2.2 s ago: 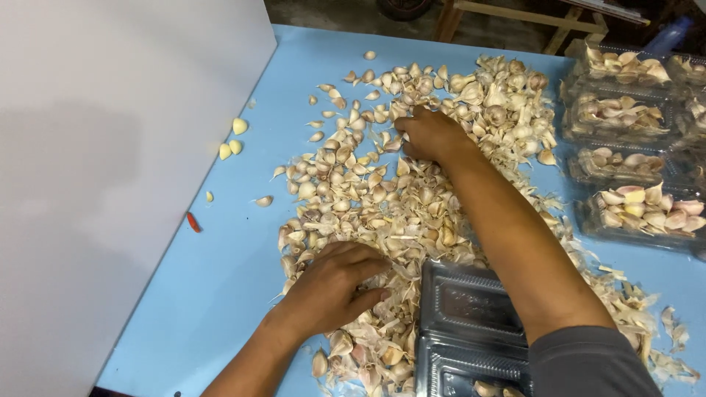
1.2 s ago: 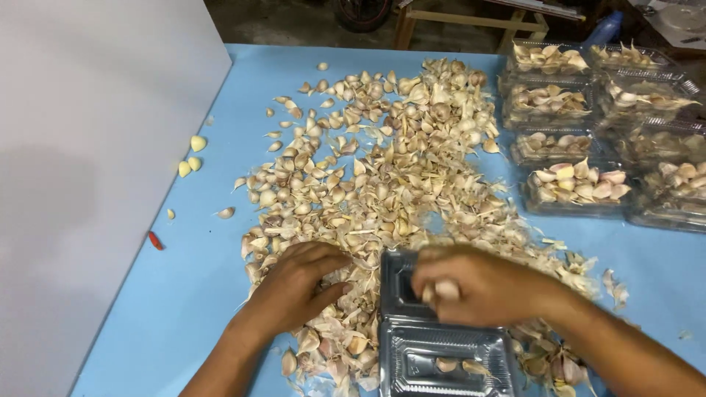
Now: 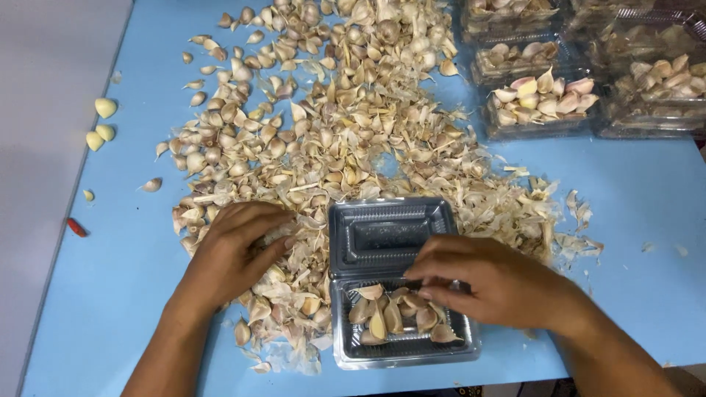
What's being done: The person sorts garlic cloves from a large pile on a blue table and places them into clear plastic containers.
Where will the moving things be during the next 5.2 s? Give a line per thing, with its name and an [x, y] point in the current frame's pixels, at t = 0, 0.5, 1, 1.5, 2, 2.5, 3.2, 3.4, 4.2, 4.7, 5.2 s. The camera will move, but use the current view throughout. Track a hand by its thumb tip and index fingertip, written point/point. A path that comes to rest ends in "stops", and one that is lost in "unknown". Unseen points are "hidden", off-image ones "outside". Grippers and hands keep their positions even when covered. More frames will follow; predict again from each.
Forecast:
handful of garlic cloves: [395, 313] [395, 318] [399, 316] [398, 316] [394, 315] [397, 316] [380, 317] [386, 318] stops
small handful of garlic cloves: hidden hidden hidden hidden hidden hidden hidden hidden [239, 129] [237, 129] [254, 148]
left hand: [294, 244]/[295, 217] [370, 335]/[381, 309] [374, 338]/[372, 326] [366, 328]/[359, 326] [367, 334]/[376, 322] [373, 355]/[383, 326] [344, 297]/[343, 266] [318, 258]/[320, 236] [250, 213]/[225, 185] stops
right hand: [423, 294]/[404, 280] [410, 319]/[409, 306] [428, 311]/[432, 301] [446, 341]/[432, 317] [426, 318]/[431, 320] [423, 332]/[426, 324] [410, 321]/[399, 309] [384, 299]/[377, 280] [271, 164]/[237, 138] [275, 167]/[240, 145] [277, 158]/[258, 152]

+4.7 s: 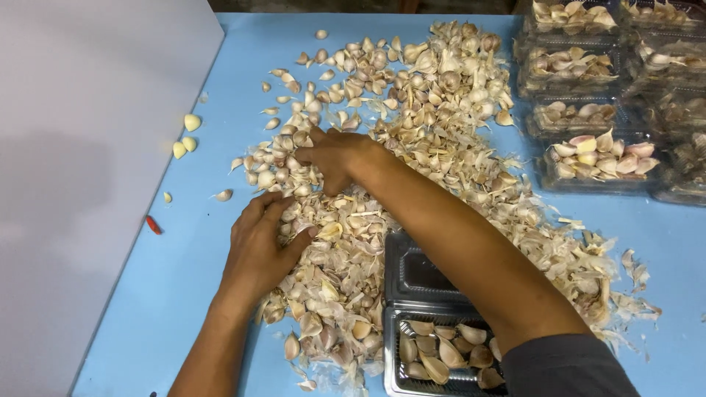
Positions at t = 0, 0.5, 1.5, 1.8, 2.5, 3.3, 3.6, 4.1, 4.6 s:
small handful of garlic cloves: [308, 152] [317, 171] [453, 286] [458, 349] [481, 348] [471, 347] stops
left hand: [315, 232]/[294, 201] [316, 232]/[295, 202] [355, 265]/[357, 238] [433, 351]/[443, 325] [437, 381]/[448, 364] [423, 357]/[430, 354] [430, 359]/[442, 352] outside/[456, 364] outside/[459, 367]
right hand: [336, 191]/[307, 166] [337, 183]/[319, 175] [448, 303]/[429, 299] [471, 360]/[449, 341] [504, 358]/[488, 343] [495, 371]/[498, 369] [498, 363]/[497, 359] [481, 352]/[467, 342] [491, 359]/[489, 361]

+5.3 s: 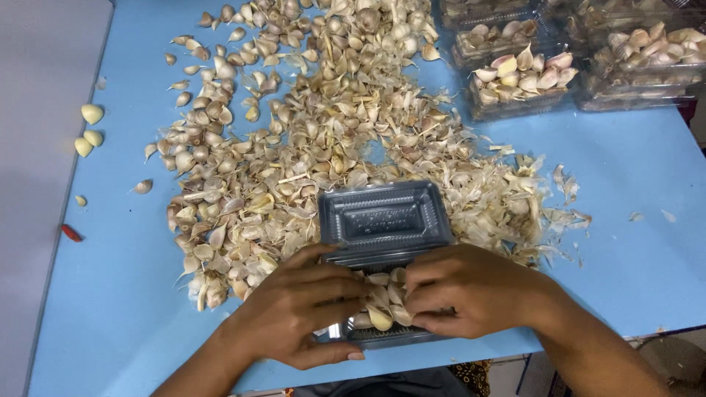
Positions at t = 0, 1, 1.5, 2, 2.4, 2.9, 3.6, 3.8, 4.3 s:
pale garlic clove: hidden hidden hidden hidden hidden [246, 126] [334, 215] [362, 273] [371, 277]
left hand: [363, 355]/[367, 308] [355, 312]/[359, 301] [350, 312]/[344, 299] [345, 299]/[338, 291] [263, 222]/[264, 217] [233, 205]/[234, 198] [277, 236]/[277, 227] [312, 257]/[317, 248] [324, 261]/[324, 249]
right hand: [411, 321]/[416, 317] [420, 281]/[414, 281] [422, 277]/[418, 281] [425, 268]/[418, 260] [403, 242]/[399, 243] [266, 129]/[252, 133] [343, 223]/[340, 224] [376, 282]/[370, 278] [390, 287]/[389, 289]

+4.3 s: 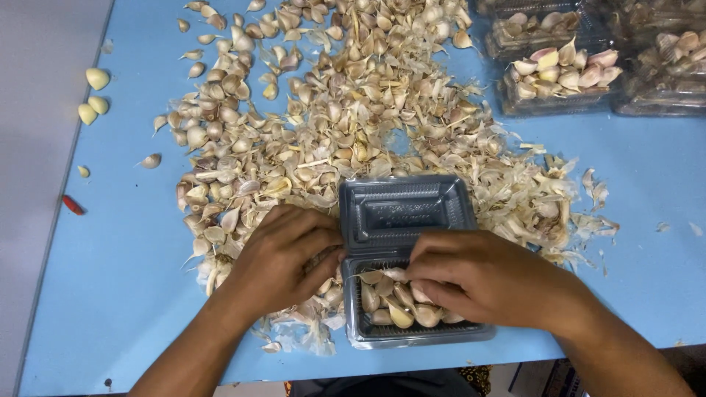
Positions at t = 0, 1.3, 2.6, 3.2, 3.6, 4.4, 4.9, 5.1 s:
clear plastic clamshell container: [411, 257] [412, 255] [414, 259] [414, 246] [415, 241] [417, 231] stops
left hand: [346, 255]/[346, 243] [346, 249]/[345, 214] [346, 260]/[344, 259] [348, 270]/[348, 230] [348, 273]/[349, 218] [347, 278]/[348, 210] [343, 280]/[348, 209] [339, 278]/[345, 208]
right hand: [416, 287]/[413, 289] [473, 207]/[469, 176] [476, 246]/[475, 243] [479, 216]/[480, 230] [480, 204]/[485, 221] [486, 192]/[489, 208] stops

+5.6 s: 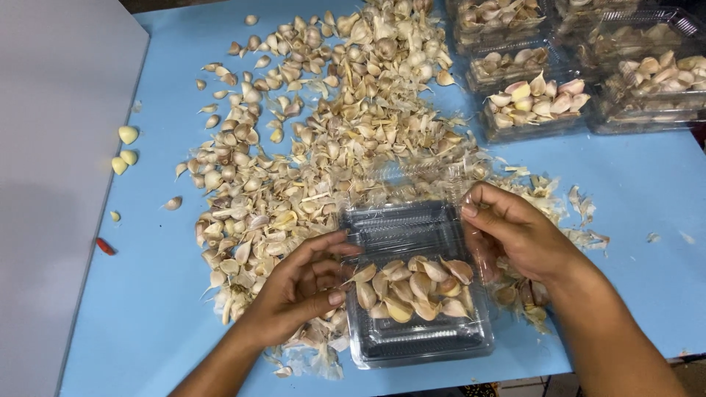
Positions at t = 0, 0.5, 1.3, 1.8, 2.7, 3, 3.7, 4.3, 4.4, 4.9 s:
clear plastic clamshell container: [410, 251] [411, 249] [414, 243] [421, 217] [497, 140] [524, 78] [536, 52] [510, 85] stops
left hand: [342, 297]/[344, 235] [344, 290]/[349, 233] [344, 288]/[348, 223] [370, 265]/[367, 197] [454, 144]/[456, 119] [474, 74]/[466, 64] [497, 28]/[497, 11] [503, 17]/[478, 10] [503, 19]/[477, 9] [503, 37]/[455, 35]
right hand: [466, 211]/[470, 229] [465, 213]/[471, 230] [475, 208]/[485, 224] [496, 188]/[502, 198] [597, 121]/[590, 131] [623, 86]/[616, 99] [660, 77]/[658, 84] [558, 106]/[597, 103] [547, 112]/[581, 106] [550, 133]/[572, 155]

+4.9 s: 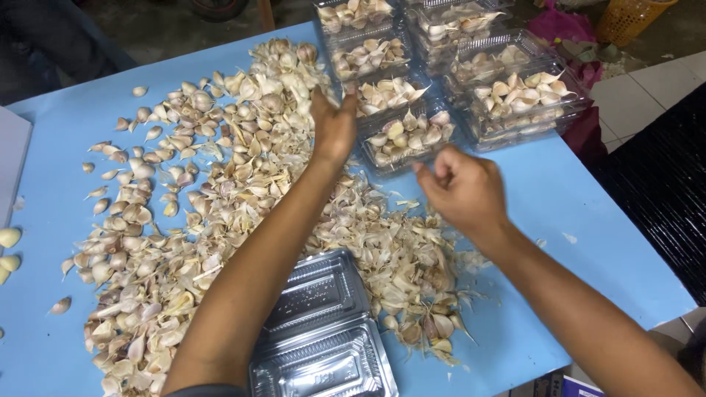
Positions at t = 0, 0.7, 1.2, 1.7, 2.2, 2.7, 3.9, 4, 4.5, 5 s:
left hand: [357, 88]/[322, 87] [379, 92]/[350, 101] [378, 92]/[344, 97] [383, 117]/[344, 101] [252, 257]/[250, 209] [113, 308]/[110, 291] [95, 324]/[84, 303] [90, 327]/[76, 307] [92, 330]/[76, 309] [95, 334]/[76, 317]
right hand: [417, 170]/[439, 188] [437, 145]/[429, 145] [423, 153]/[413, 149] [438, 152]/[430, 145] [412, 190]/[407, 169] [209, 282]/[200, 272] [177, 250]/[167, 242] [180, 248]/[171, 241] [188, 252]/[181, 248] [200, 242]/[196, 246]

